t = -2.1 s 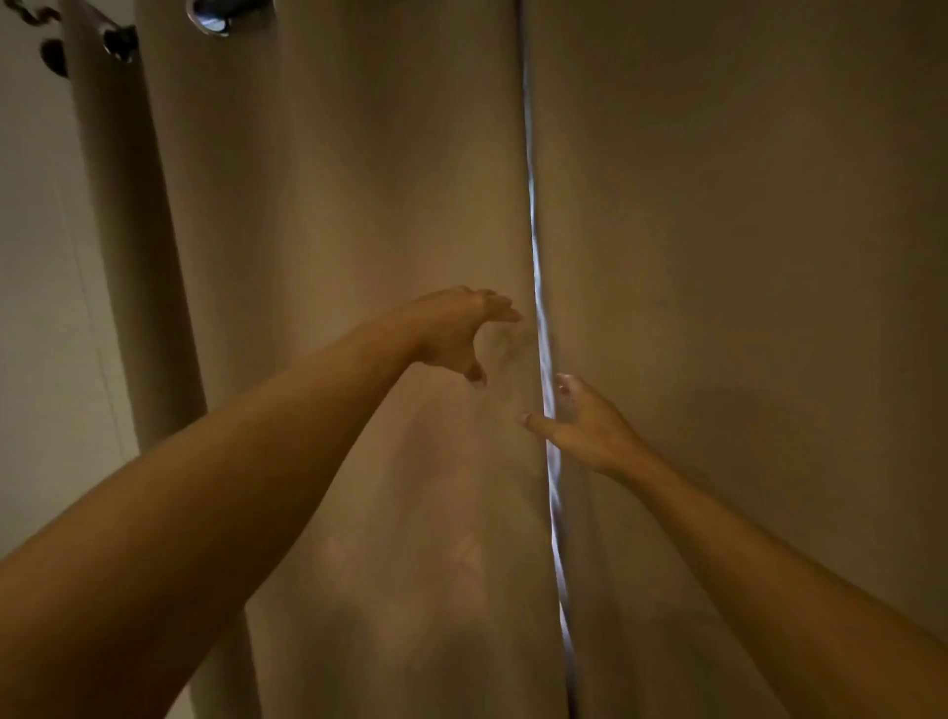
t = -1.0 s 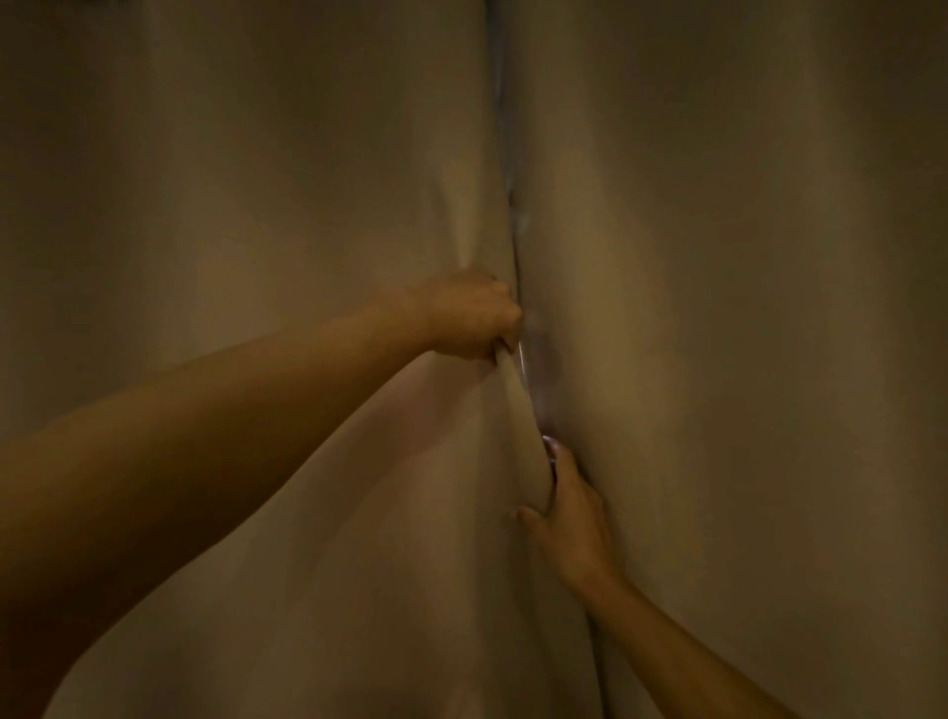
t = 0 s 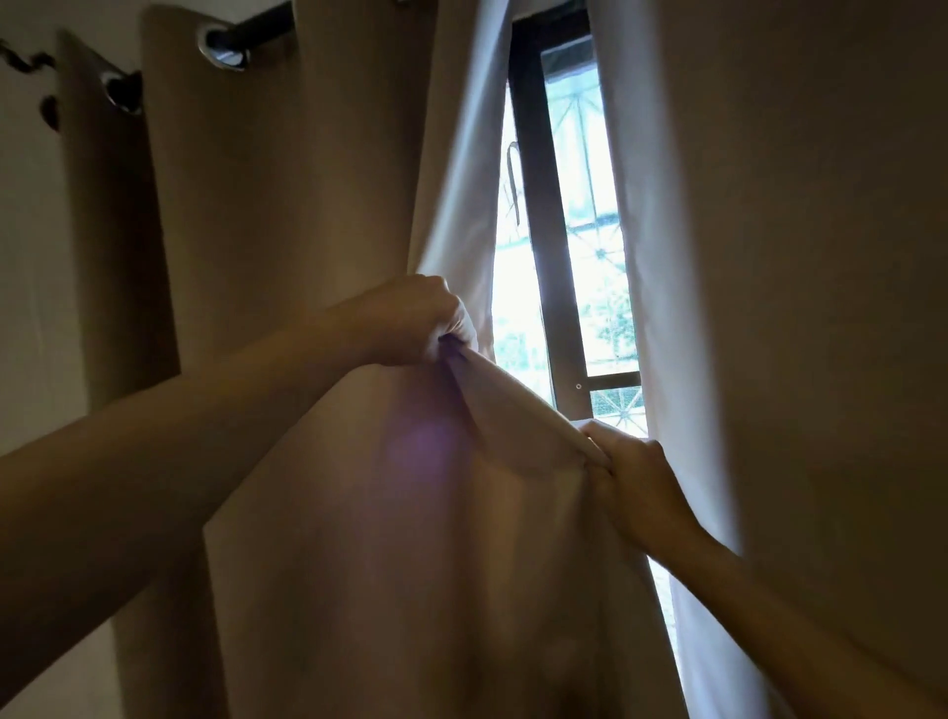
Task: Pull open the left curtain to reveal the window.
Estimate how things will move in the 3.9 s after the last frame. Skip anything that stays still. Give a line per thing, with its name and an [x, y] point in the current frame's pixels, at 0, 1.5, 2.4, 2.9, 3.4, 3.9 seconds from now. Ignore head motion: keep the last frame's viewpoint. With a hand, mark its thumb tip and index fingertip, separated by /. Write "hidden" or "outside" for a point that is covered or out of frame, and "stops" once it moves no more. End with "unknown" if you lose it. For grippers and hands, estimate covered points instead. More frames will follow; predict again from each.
beige grommet curtain panel: [355, 415] [237, 422] [228, 402] [183, 384] [138, 398] [125, 408]
left hand: [435, 343]/[468, 353] [275, 361]/[316, 364] [228, 375]/[252, 373] [164, 371]/[196, 374] [92, 384]/[121, 384] [92, 401]/[119, 399]
right hand: [571, 443]/[561, 446] [419, 451]/[415, 451] [374, 432]/[359, 440] [300, 429]/[303, 436] [214, 435]/[221, 442] [209, 469]/[212, 469]

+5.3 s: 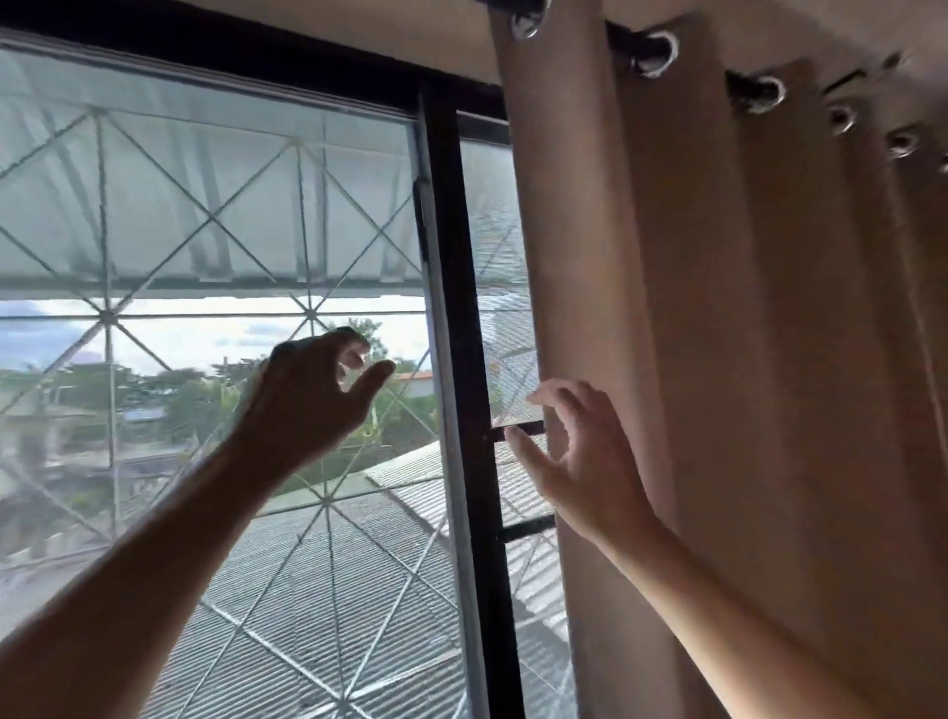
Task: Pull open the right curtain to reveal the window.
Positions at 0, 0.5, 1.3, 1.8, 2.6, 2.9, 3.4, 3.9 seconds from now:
beige grommet curtain panel: [726, 400] [726, 400] [861, 352] [801, 355] [901, 322] outside [910, 306] [903, 317]
left hand: [392, 363]/[371, 353] [627, 313]/[571, 263] [643, 315]/[603, 248] [679, 308]/[646, 241] [767, 295]/[737, 234] [809, 291]/[778, 229] [819, 301]/[804, 242] [847, 302]/[834, 248]
right hand: [510, 430]/[525, 401] [628, 429]/[692, 366] [658, 465]/[671, 411] [731, 446]/[722, 424] [827, 413]/[810, 390] [873, 400]/[872, 394] [889, 400]/[872, 386] [908, 388]/[891, 375]

